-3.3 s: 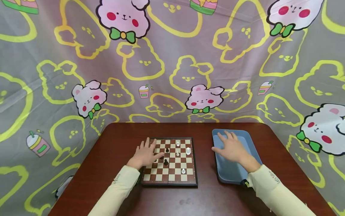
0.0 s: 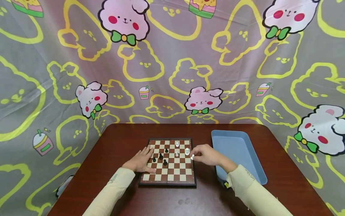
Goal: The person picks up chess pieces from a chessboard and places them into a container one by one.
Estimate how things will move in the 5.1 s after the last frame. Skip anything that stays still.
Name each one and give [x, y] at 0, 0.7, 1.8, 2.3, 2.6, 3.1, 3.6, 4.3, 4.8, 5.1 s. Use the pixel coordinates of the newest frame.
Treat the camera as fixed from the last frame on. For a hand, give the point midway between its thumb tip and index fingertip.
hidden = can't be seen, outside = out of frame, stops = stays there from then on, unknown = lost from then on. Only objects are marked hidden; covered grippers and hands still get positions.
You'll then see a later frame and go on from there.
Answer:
white chess piece: [192, 157] [214, 145] [224, 146] [214, 147] stops
tall white chess piece: [187, 151] [187, 151] [187, 151] [187, 151] [187, 151] [187, 151] [187, 151] [187, 151] [187, 149] [192, 144]
right hand: [191, 159] [214, 146] [224, 146] [219, 144] [207, 146] [194, 149] [188, 148] [186, 152] [186, 150] [190, 146]

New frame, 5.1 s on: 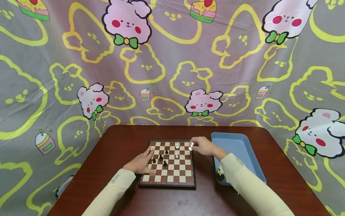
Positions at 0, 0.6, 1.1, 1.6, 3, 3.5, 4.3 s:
tall white chess piece: [191, 146] [206, 142] [218, 141] [226, 145] hidden [218, 139] [218, 139]
right hand: [190, 148] [205, 143] [217, 142] [224, 146] [207, 146] [188, 151] [176, 156]

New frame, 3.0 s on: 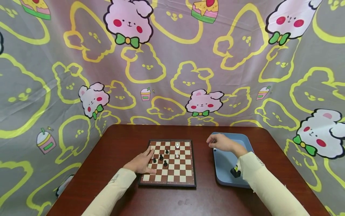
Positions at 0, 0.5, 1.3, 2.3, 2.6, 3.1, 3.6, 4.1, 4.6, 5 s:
white chess pawn: [177, 156] [177, 156] [177, 156] [178, 156] [178, 154] [191, 146] [212, 141] [227, 144] [223, 154] [223, 154]
right hand: [208, 145] [188, 151] [176, 155] [176, 157] [178, 154] [190, 146] [213, 141] [228, 144] [232, 145] [224, 144]

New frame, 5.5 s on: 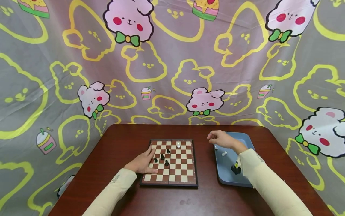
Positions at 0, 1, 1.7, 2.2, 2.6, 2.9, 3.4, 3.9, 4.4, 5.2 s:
short white chess piece: [178, 145] [178, 145] [179, 145] [181, 146] [190, 143] [202, 142] [216, 142] [224, 144] [224, 151] [224, 151]
right hand: [209, 141] [181, 143] [178, 146] [180, 146] [189, 143] [202, 142] [216, 142] [223, 144] [228, 145] [216, 145]

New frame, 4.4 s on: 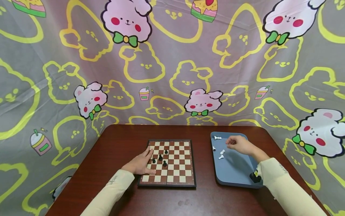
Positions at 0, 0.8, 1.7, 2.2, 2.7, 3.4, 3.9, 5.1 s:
black chess piece: [164, 164] [164, 164] [164, 164] [164, 164] [164, 164] [164, 164] [164, 163] [198, 148]
right hand: [226, 146] [215, 146] [190, 151] [181, 156] [171, 161] [163, 164] [163, 164] [197, 148]

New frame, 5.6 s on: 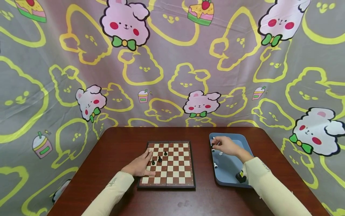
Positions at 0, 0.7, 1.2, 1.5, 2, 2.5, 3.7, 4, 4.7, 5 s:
black chess piece: [213, 146] [226, 148] [219, 147] stops
black chess pawn: [165, 153] [165, 153] [165, 153] [165, 153] [165, 153] [165, 153] [165, 153] [166, 153] [167, 155] [174, 152]
right hand: [212, 146] [225, 147] [228, 147] [222, 147] [205, 146] [187, 149] [167, 155] [166, 152] [166, 155] [172, 153]

